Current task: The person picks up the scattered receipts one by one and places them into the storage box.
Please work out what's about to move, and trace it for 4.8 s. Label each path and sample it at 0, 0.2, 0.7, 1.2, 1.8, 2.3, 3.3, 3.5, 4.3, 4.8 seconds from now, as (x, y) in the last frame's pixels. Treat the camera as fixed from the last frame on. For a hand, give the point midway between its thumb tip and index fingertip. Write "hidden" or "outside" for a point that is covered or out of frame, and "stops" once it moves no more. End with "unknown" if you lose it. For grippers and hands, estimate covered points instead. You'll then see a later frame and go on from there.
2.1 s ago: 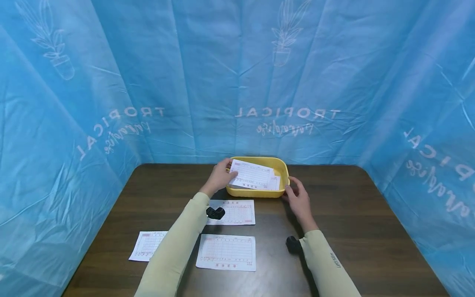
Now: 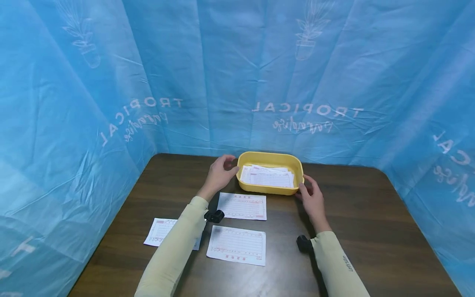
white receipt with red print: (163, 231) (163, 231) (163, 231) (163, 231) (163, 231) (163, 231) (182, 240) (182, 240) (186, 237) (196, 235)
left hand: (237, 163) (231, 166) (212, 183) (197, 189) (177, 199) (157, 214) (159, 230) (158, 229) (152, 228) (154, 222)

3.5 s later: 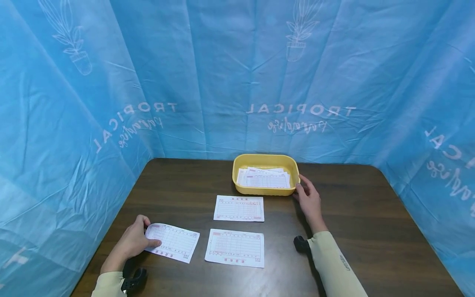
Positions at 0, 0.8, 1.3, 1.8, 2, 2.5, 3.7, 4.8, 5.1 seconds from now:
white receipt with red print: (171, 242) (173, 238) (178, 230) (192, 214) (197, 205) (224, 174) (250, 170) (261, 174) (265, 174)
left hand: (155, 234) (148, 233) (150, 227) (164, 215) (171, 206) (199, 179) (229, 170) (244, 170) (248, 169)

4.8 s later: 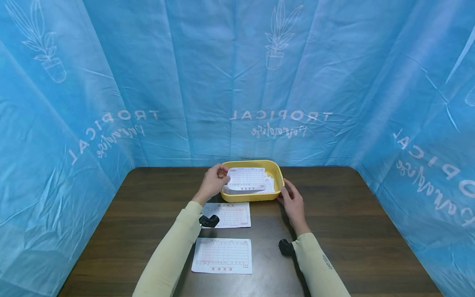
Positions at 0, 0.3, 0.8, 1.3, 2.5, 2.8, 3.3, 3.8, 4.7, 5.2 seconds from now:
white receipt with red print: (246, 179) (250, 179) (255, 183) (254, 185) stops
left hand: (230, 175) (233, 174) (238, 177) (237, 176) (208, 182) (202, 191) (202, 199) (206, 208) (207, 210) (205, 206)

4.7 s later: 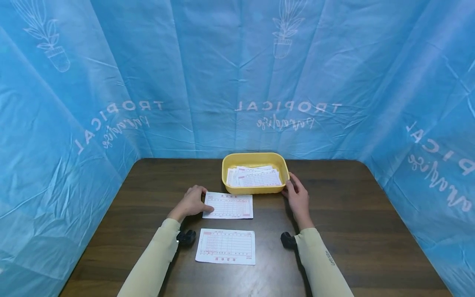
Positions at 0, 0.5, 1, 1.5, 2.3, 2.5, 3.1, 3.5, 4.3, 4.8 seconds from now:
white receipt with red print: (228, 205) (228, 206) (227, 206) (225, 205) (227, 205) (229, 204) (231, 197) (235, 193) (238, 190) (241, 184)
left hand: (211, 203) (209, 198) (208, 197) (207, 196) (209, 192) (210, 191) (211, 185) (216, 182) (218, 179) (220, 174)

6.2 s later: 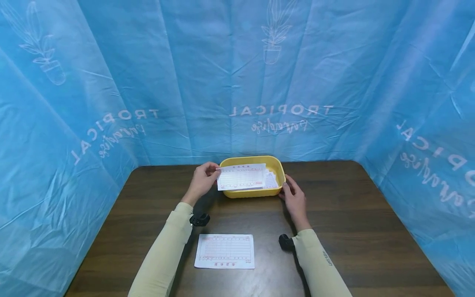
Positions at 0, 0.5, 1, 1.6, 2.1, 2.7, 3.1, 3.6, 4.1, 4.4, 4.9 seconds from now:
left hand: (222, 170) (226, 168) (231, 169) (235, 170) (230, 167) (225, 172) (222, 175) (216, 187) (206, 202) (205, 214) (202, 226)

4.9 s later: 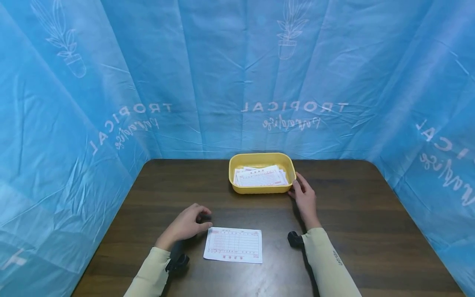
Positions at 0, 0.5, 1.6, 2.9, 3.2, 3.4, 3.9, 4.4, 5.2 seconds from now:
white receipt with red print: (234, 244) (234, 244) (233, 243) (235, 239) (231, 224) (230, 219) (235, 192) (240, 177) (253, 172)
left hand: (212, 220) (212, 230) (212, 238) (213, 232) (209, 220) (208, 215) (212, 192) (218, 180) (233, 171)

